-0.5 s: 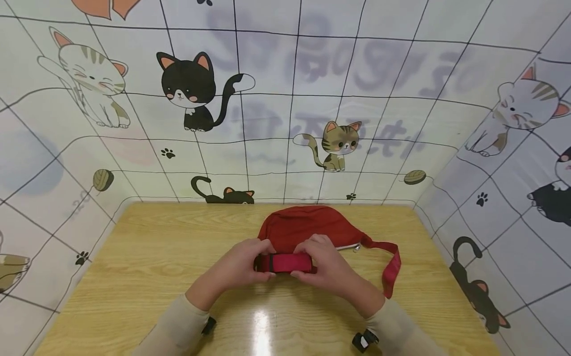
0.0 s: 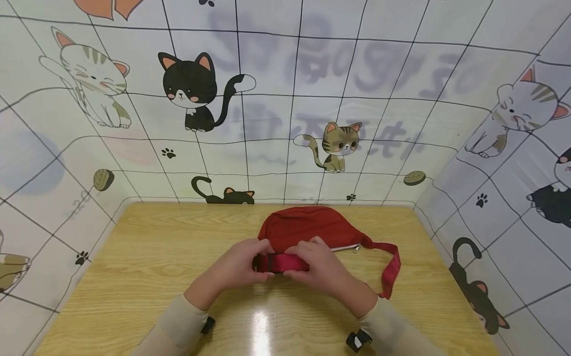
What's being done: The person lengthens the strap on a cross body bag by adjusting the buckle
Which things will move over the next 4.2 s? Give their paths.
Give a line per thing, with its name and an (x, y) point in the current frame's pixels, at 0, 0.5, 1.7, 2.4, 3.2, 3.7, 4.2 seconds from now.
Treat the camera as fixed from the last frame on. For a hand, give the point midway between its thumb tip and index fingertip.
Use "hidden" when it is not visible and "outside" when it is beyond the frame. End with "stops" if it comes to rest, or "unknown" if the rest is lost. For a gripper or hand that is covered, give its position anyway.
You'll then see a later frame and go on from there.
left hand: (275, 268) (272, 267) (265, 269) (268, 267) (254, 259) (265, 261) (262, 260)
right hand: (289, 266) (308, 260) (354, 269) (293, 266) (327, 264) (269, 261) (274, 261)

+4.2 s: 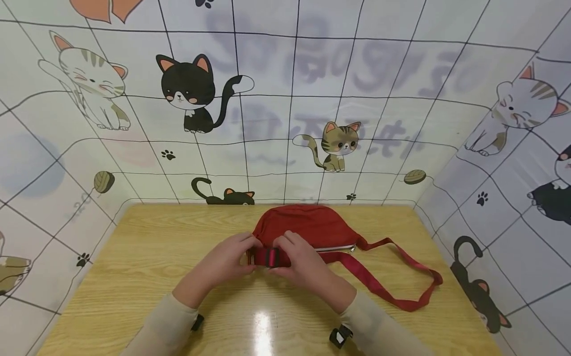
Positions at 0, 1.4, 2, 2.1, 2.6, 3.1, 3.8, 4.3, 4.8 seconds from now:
red cross body bag with strap: (305, 227) (301, 227) (299, 227) (299, 227) (292, 228) (289, 228) (282, 229) (276, 230) (275, 229)
left hand: (262, 261) (243, 250) (241, 254) (240, 253) (227, 247) (223, 247) (213, 243) (207, 241) (205, 239)
right hand: (274, 261) (291, 257) (290, 255) (288, 256) (259, 276) (253, 282) (253, 266) (250, 268) (269, 264)

